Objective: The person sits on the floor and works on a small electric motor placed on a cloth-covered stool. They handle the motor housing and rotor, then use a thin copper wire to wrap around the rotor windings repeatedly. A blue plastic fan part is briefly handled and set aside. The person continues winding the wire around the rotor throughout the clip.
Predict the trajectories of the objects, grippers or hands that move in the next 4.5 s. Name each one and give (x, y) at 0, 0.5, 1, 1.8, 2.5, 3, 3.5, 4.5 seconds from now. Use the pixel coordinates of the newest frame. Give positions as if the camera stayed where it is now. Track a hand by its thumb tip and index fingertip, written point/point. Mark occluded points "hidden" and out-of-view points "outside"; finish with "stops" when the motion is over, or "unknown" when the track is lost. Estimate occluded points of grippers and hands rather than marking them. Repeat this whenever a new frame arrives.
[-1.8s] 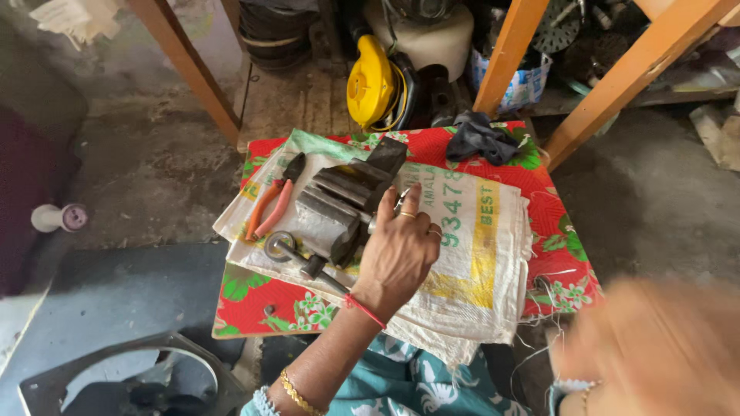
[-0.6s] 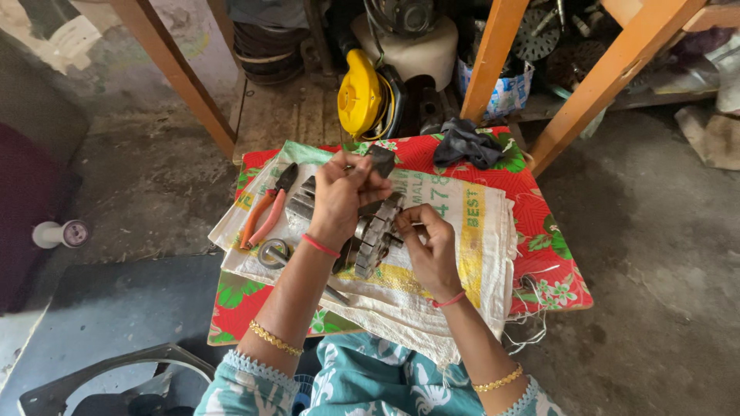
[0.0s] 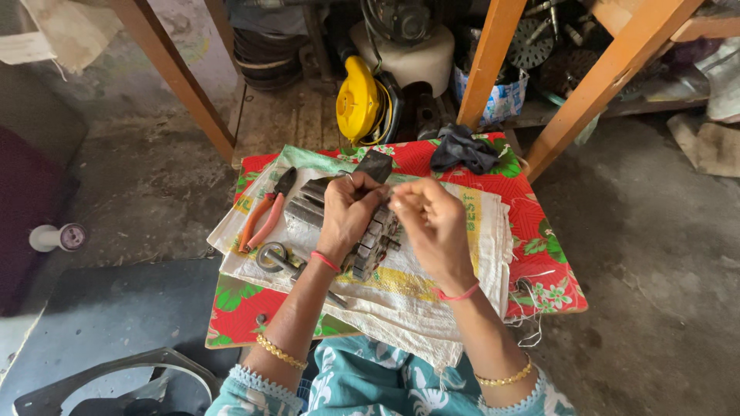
thin copper wire: (387, 195) (369, 196) (371, 193) (404, 202) (402, 231) (401, 243) (395, 287) (402, 210)
left hand: (382, 190)/(381, 194) (371, 187)/(368, 196) (374, 184)/(372, 195) (383, 195)/(383, 195) (383, 195)/(381, 183) (377, 198)/(382, 184) (395, 231)/(407, 209) (411, 189)/(404, 201)
right hand: (394, 204)/(396, 196) (355, 216)/(373, 190) (367, 206)/(379, 189) (420, 210)/(420, 211) (421, 253)/(412, 246) (426, 266)/(415, 262) (414, 297)/(403, 295) (398, 230)/(396, 225)

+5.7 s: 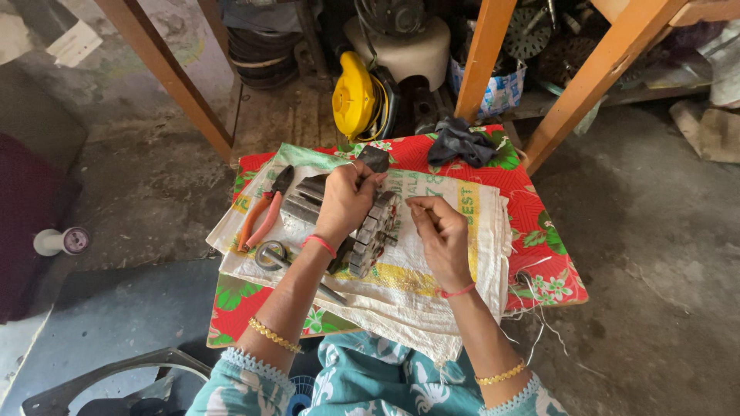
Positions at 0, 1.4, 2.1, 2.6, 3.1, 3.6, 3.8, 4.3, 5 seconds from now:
thin copper wire: (398, 193) (396, 272) (399, 275) (397, 272) (406, 263) (405, 224) (406, 215) (392, 202) (387, 208)
left hand: (380, 175)/(372, 183) (399, 208)/(383, 189) (392, 215)/(373, 187) (394, 209)/(368, 169) (399, 263)/(404, 253) (407, 230)/(404, 234) (407, 205)/(399, 209) (392, 167)/(390, 176) (369, 178)/(368, 182)
right hand: (414, 208)/(407, 205) (422, 279)/(403, 275) (420, 281)/(404, 279) (422, 278)/(404, 277) (432, 269)/(417, 269) (413, 234)/(407, 220) (402, 230)/(399, 228) (396, 217)/(392, 222) (393, 222)/(389, 220)

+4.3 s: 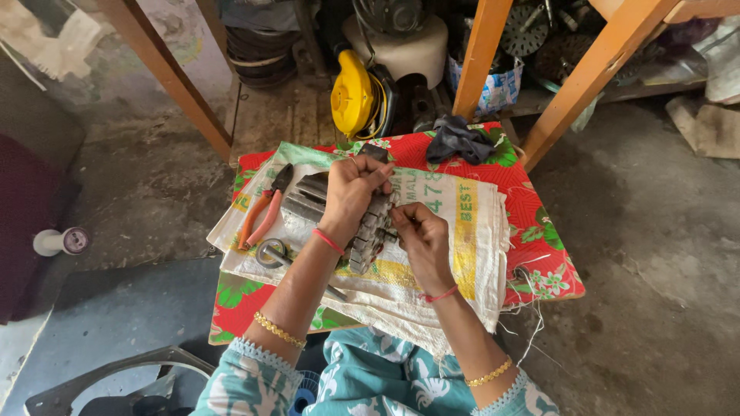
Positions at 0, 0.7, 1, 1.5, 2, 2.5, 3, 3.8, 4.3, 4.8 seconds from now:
thin copper wire: (391, 200) (387, 205) (389, 208) (398, 192) (397, 196) (393, 219) (402, 259) (398, 260) (400, 260) (399, 246)
left hand: (391, 165)/(389, 173) (368, 176)/(367, 180) (359, 179)/(359, 184) (373, 181)/(368, 187) (374, 189)/(379, 187) (380, 184)/(378, 184) (388, 192)/(377, 187) (395, 208)/(379, 187) (392, 217)/(379, 195) (392, 211)/(380, 185)
right hand: (395, 214)/(391, 219) (392, 220)/(388, 217) (393, 221)/(392, 222) (411, 192)/(412, 205) (409, 205)/(407, 207) (410, 241)/(401, 235) (422, 273)/(407, 266) (408, 262)/(400, 263) (408, 264)/(402, 267) (415, 232)/(398, 233)

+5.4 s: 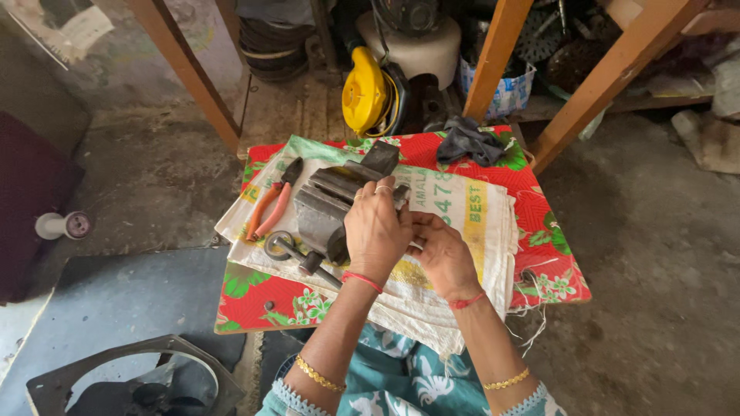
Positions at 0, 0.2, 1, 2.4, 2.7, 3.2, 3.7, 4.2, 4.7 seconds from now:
thin copper wire: (409, 238) (410, 239) (387, 259) (383, 273) (381, 272) (376, 272) (380, 269) (420, 263) (442, 272)
left hand: (404, 207)/(391, 179) (403, 209)/(390, 180) (394, 210)/(379, 184) (335, 393)/(333, 379) (324, 394)/(324, 376) (315, 377)/(316, 357) (304, 365)/(308, 338) (307, 380)/(397, 315) (421, 276)/(426, 258)
right hand: (429, 228)/(413, 218) (419, 217)/(409, 217) (401, 271)/(388, 265) (394, 283)/(386, 278) (393, 284)/(384, 278) (392, 280)/(382, 275) (395, 279)/(383, 273) (444, 275)/(430, 269) (466, 279)/(448, 278)

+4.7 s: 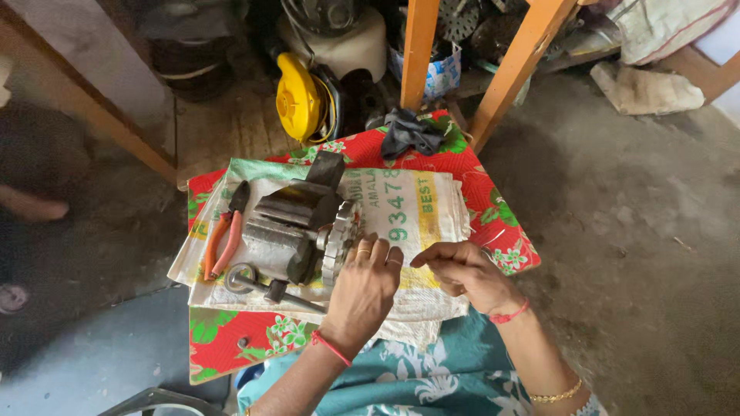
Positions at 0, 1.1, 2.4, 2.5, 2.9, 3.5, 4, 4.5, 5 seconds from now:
thin copper wire: (408, 263) (357, 243) (361, 223) (354, 229) (355, 213) (349, 218) stops
left hand: (389, 273)/(391, 255) (379, 267)/(384, 258) (365, 202)/(360, 206) (363, 195)/(360, 200) (350, 178)/(346, 186) (331, 174)/(332, 184) (316, 176)/(318, 186) (301, 186)/(303, 198) (317, 190)/(320, 202)
right hand: (431, 266)/(415, 268) (380, 265)/(359, 244) (355, 241)/(350, 246) (360, 240)/(354, 242) (366, 231)/(359, 231) (363, 233)/(358, 233) (363, 236)/(354, 230) (366, 241)/(356, 234) (360, 236)/(355, 229)

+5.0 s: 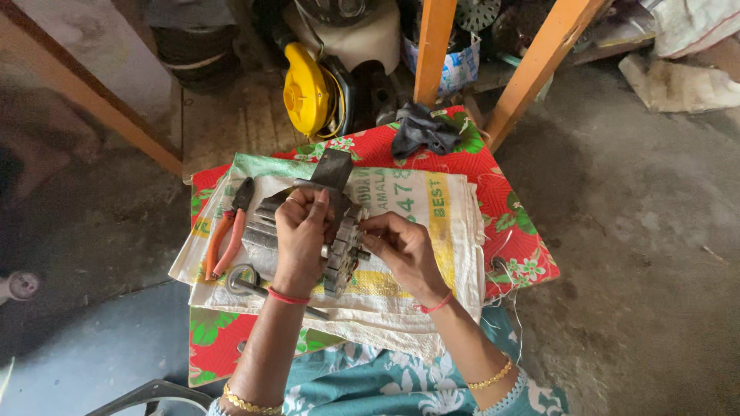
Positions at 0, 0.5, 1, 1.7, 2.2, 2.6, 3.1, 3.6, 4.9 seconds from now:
thin copper wire: (356, 225) (354, 232) (358, 228) (365, 206) (370, 206) (380, 205) (383, 212) (390, 227) (382, 263)
left hand: (324, 190)/(326, 202) (329, 190)/(328, 202) (336, 191)/(338, 200) (343, 195)/(343, 201) (352, 197)/(346, 200) (351, 196)/(347, 200) (349, 202)/(353, 203) (331, 184)/(326, 177) (362, 228)/(339, 198)
right hand: (366, 240)/(362, 231) (361, 238)/(364, 233) (363, 235)/(366, 232) (380, 219)/(377, 216) (399, 221)/(394, 232) (417, 202)/(406, 220) (409, 218)/(403, 242) (399, 229)/(401, 251) (386, 266)/(397, 283)

